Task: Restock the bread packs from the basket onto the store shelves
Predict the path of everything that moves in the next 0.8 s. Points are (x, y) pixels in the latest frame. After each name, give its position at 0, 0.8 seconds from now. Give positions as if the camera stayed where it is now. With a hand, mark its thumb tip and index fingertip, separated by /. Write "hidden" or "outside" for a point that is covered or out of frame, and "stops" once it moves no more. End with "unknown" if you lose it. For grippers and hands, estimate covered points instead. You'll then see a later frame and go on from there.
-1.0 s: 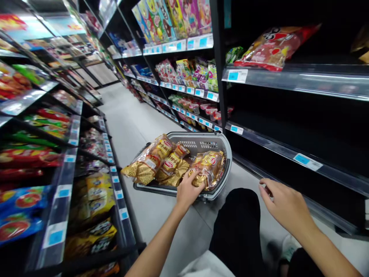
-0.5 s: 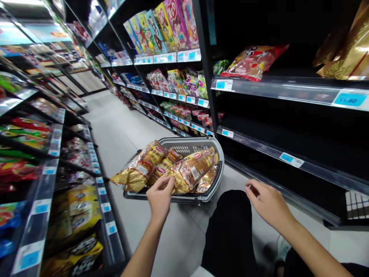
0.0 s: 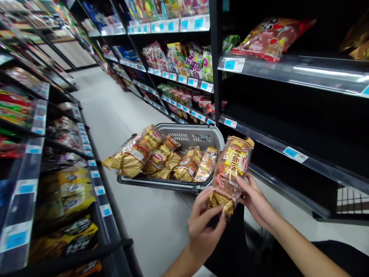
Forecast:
gold and clear bread pack: (232, 173) (256, 163)
left hand: (219, 208)/(223, 207) (240, 184)/(232, 171)
right hand: (236, 174)/(237, 169) (261, 167)/(266, 157)

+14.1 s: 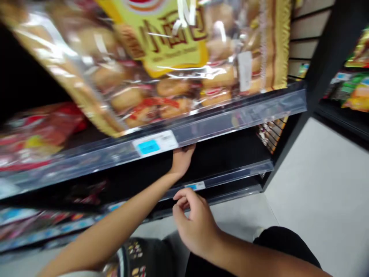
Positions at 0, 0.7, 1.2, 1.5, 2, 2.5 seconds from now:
left hand: (195, 142)/(192, 137) outside outside unknown
right hand: (178, 207)/(172, 201) outside outside outside outside outside/(112, 266)

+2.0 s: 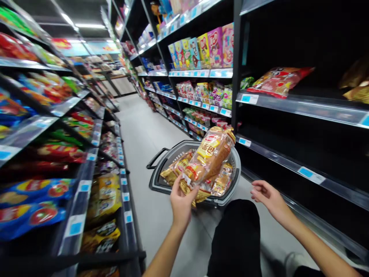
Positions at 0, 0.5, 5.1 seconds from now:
gold and clear bread pack: (209, 158) (284, 173) hidden
large gold bread bag: (179, 167) (179, 167) (191, 157)
left hand: (196, 182)/(182, 170) (265, 197)/(264, 180) (178, 162)/(185, 148)
right hand: (255, 191)/(255, 188) (282, 170)/(277, 168) (308, 207)/(300, 196)

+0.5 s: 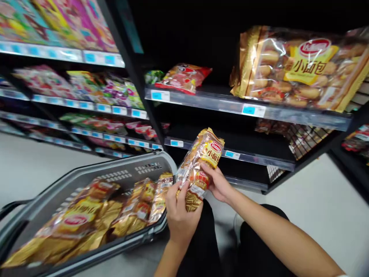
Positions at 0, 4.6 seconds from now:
large gold bread bag: (75, 220) (63, 202)
left hand: (195, 195)/(187, 181) (21, 231)/(38, 193)
right hand: (200, 164)/(200, 161) (227, 183)/(219, 179)

